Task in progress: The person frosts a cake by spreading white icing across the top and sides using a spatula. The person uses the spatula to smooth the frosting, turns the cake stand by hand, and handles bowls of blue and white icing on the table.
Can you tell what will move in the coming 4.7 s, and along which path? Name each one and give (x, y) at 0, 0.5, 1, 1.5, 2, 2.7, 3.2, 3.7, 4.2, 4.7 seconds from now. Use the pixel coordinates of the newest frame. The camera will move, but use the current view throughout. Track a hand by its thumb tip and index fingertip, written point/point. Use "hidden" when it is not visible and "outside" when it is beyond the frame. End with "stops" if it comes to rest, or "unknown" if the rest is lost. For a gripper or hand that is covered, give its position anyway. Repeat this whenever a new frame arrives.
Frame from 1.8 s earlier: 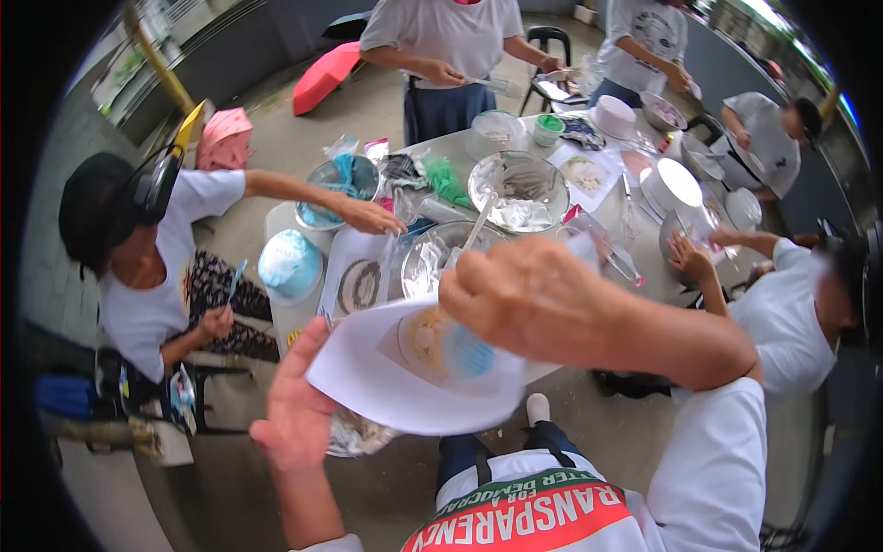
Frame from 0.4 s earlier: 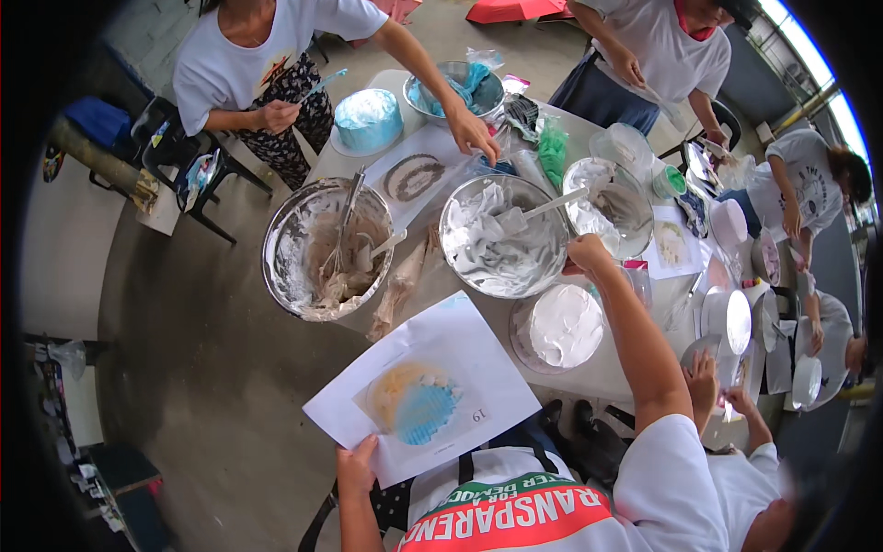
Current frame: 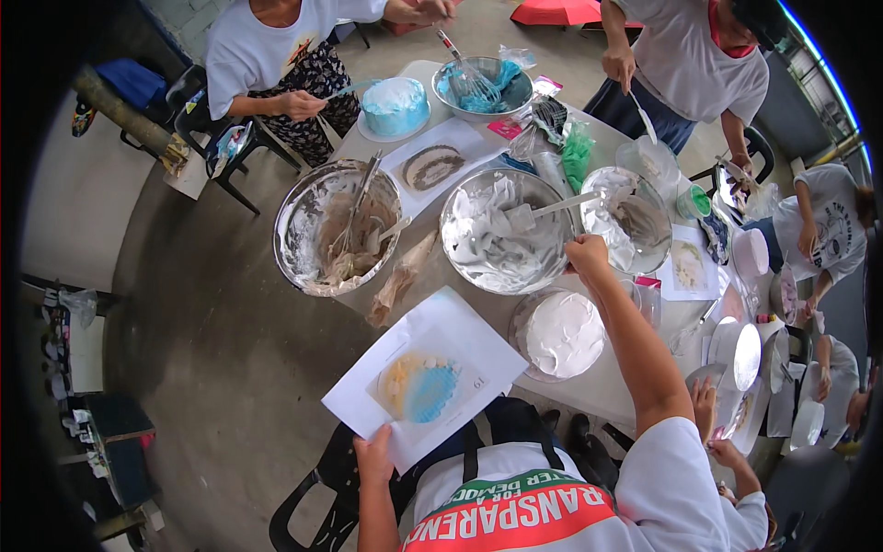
printed sheet with blue and yellow cake picture: (425, 379) (455, 312) (486, 260) (476, 272) stops
steel bowl of white icing: (505, 230) (505, 152) (495, 187) (508, 208) stops
piping bag of brown icing: (397, 283) (397, 283) (397, 283) (397, 283) (381, 291) (412, 276) (404, 292) (336, 343) (257, 216) hidden
nearly empty clear piping bag: hidden hidden hidden hidden hidden (452, 281) (437, 326) (389, 380) (271, 280) (302, 251)
left hand: (388, 425)/(382, 410) (427, 354)/(425, 346) (475, 272)/(465, 261) (443, 274)/(418, 253) (434, 278)/(433, 279) (422, 303)/(400, 288) (406, 319)/(407, 314) (328, 366)/(329, 365) (254, 238)/(256, 237) (314, 230)/(317, 226)
right hand: (568, 246)/(565, 251) (581, 175)/(577, 179) (562, 205)/(560, 210) (559, 228)/(559, 231) (472, 277)/(482, 288) (447, 293)/(455, 296) (442, 317)/(448, 319) (397, 373)/(402, 370) (278, 274)/(281, 277) (319, 252)/(327, 249)

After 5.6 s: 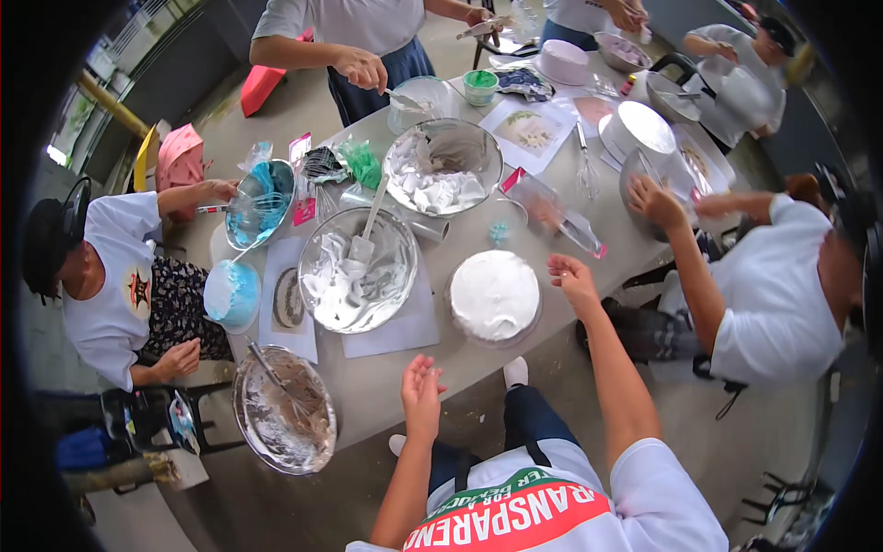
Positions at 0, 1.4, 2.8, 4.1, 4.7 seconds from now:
printed sheet with blue and yellow cake picture: (396, 326) (396, 326) (396, 326) (411, 313) (416, 304)
white frosted cake on stand: (495, 297) (476, 307) stops
left hand: (430, 373)/(419, 357) (464, 366)/(427, 348) (323, 333)/(343, 311) (413, 327)/(394, 310) (417, 318)/(396, 301)
right hand: (560, 273)/(549, 260) (529, 274)/(505, 266) (431, 235)/(434, 230) (413, 249)/(423, 244) (417, 246)/(424, 243)

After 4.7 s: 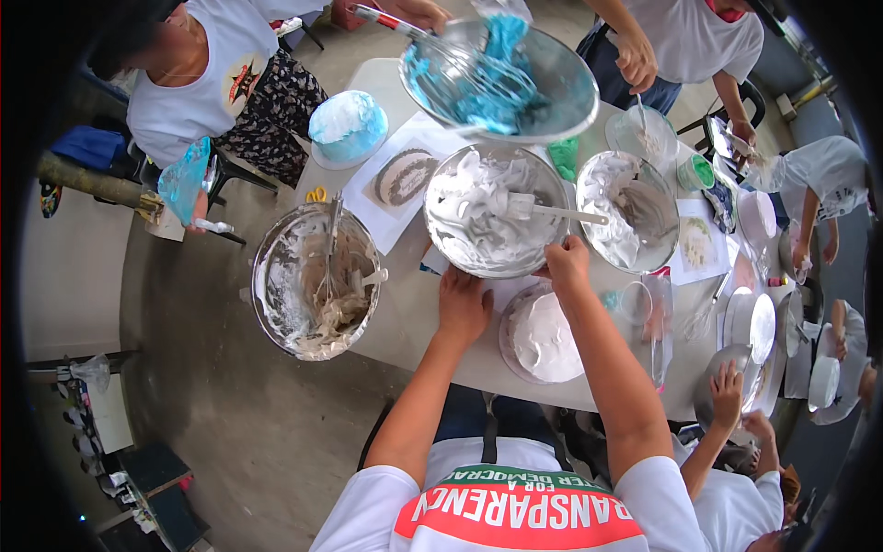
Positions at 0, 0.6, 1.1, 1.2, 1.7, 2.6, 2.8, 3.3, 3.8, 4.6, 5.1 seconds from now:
printed sheet with blue and yellow cake picture: (499, 288) (494, 252) (490, 223) (489, 218) (486, 216) hidden hidden hidden hidden hidden hidden
steel bowl of white icing: (495, 210) (486, 183) (479, 163) (467, 155) (474, 151) hidden hidden (476, 144) stops
white frosted cake on stand: (542, 335) (542, 335) (542, 335) (542, 335) (542, 335) (542, 335) (542, 335) (542, 335) (566, 332) (570, 342) (570, 342)
piping bag of blue icing: (185, 182) (185, 182) (185, 182) (185, 182) (185, 182) (415, 259) (391, 250) (388, 307) stops
left hand: (487, 296)/(483, 267) (489, 254)/(486, 232) (488, 217)/(477, 192) (489, 226)/(473, 199) (473, 343)/(466, 322) (437, 406)/(434, 392) (416, 406)/(417, 392) (473, 356)/(472, 324) (498, 347)/(502, 312) (528, 414)/(528, 384) (318, 454)/(340, 424)
right hand: (543, 245)/(551, 247) (554, 207)/(559, 195) (522, 184)/(527, 184) (522, 185)/(526, 185) (516, 196)/(519, 202) (404, 287)/(412, 293) (390, 284)/(406, 294) (589, 395)/(596, 387) (608, 307)/(636, 283) (624, 323)/(643, 315) (609, 201)/(610, 186)

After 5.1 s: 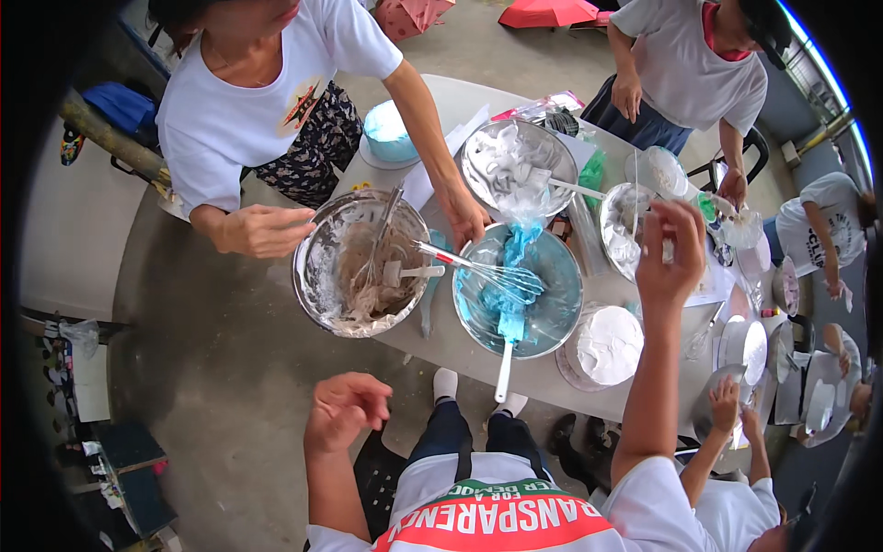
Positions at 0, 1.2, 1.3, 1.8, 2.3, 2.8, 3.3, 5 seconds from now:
white icing spatula: (566, 185) (525, 181) (515, 182) (539, 150) (533, 172) (495, 174) (531, 164) (613, 398)
white frosted cake on stand: (604, 346) (604, 346) (604, 346) (604, 346) (604, 346) (604, 346) (604, 346) (569, 353)
steel bowl of blue icing: (517, 291) (520, 287) (523, 289) (508, 290) stops
left hand: (369, 417)/(393, 391) (478, 336)/(474, 338) (478, 336)/(474, 337) (459, 339)/(456, 342) (451, 332)/(449, 336) (449, 330)/(448, 334) (440, 318)/(437, 321) (520, 369)/(506, 339)
right hand: (647, 216)/(649, 203) (548, 184)/(544, 180) (539, 184)/(533, 181) (551, 152)/(542, 148) (551, 177)/(545, 175) (518, 181)/(512, 177) (549, 183)/(543, 177) (622, 423)/(626, 420)

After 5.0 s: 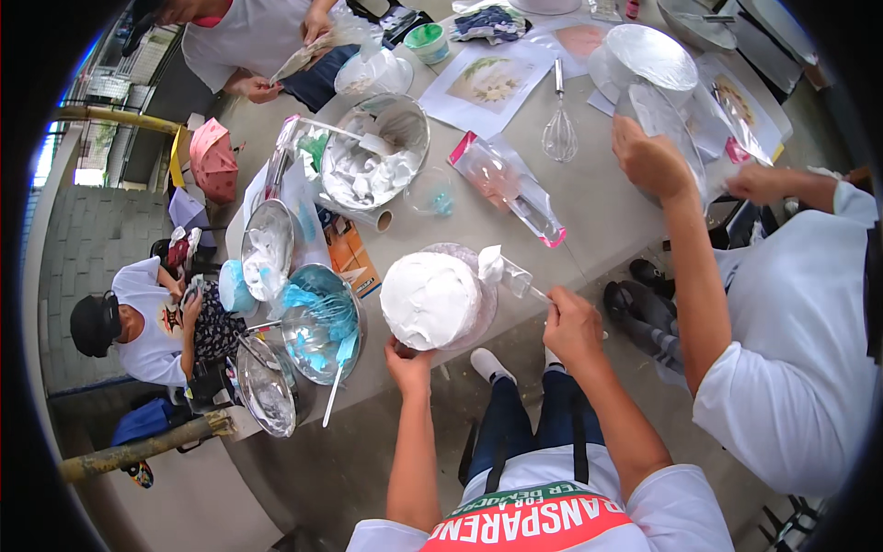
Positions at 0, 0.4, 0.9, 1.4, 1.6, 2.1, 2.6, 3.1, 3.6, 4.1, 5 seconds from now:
white icing spatula: (526, 286) (510, 287) (514, 312) (486, 257) (476, 263) (502, 287) (532, 314) (515, 316) (532, 299) (504, 271) (493, 280)
white frosted cake on stand: (436, 298) (437, 310) (435, 312) (434, 314) (433, 316) (441, 311) (451, 303) (452, 297) (461, 290) (440, 296) (441, 304)
left hand: (432, 342)/(400, 332) (436, 361)/(419, 360) (448, 357)/(451, 362) (454, 359)/(456, 362) (451, 362)/(453, 366) (471, 352)/(475, 353) (491, 354)/(490, 352) (406, 340)/(405, 327) (407, 312)/(402, 291) (417, 347)/(403, 321) (449, 359)/(397, 338)
right hand: (551, 304)/(552, 296) (539, 310)/(540, 307) (544, 336)/(543, 329) (521, 277)/(521, 273) (507, 275)/(506, 272) (537, 308)/(535, 303) (550, 345)/(547, 334) (530, 353)/(530, 342) (521, 334)/(524, 326) (512, 301)/(512, 289) (529, 320)/(525, 306)

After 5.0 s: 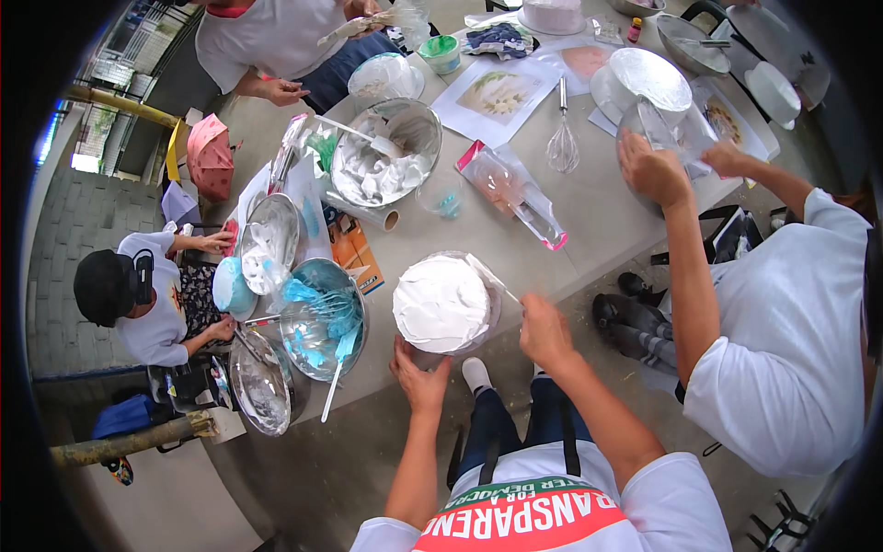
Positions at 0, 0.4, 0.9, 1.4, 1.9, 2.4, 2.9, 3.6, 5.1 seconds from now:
white icing spatula: (497, 282) (518, 325) (505, 288) (498, 271) (489, 263) (487, 258) (490, 262) (496, 279) (477, 269)
white frosted cake on stand: (444, 304) (449, 301) (448, 304) (449, 306) (451, 307) (442, 302) (440, 311) (439, 317) (447, 323)
left hand: (449, 358)/(399, 336) (457, 358)/(404, 332) (452, 360)/(401, 336) (454, 362)/(403, 339) (453, 364)/(405, 341) (433, 354)/(389, 325) (421, 355)/(382, 325) (414, 355)/(385, 324) (420, 351)/(390, 320)
right hand: (530, 321)/(527, 306) (539, 367)/(537, 354) (528, 319)/(527, 310) (529, 295)/(525, 286) (525, 279)/(519, 272) (521, 278)/(517, 269) (522, 285)/(516, 277) (524, 306)/(521, 298) (519, 292)/(510, 283)

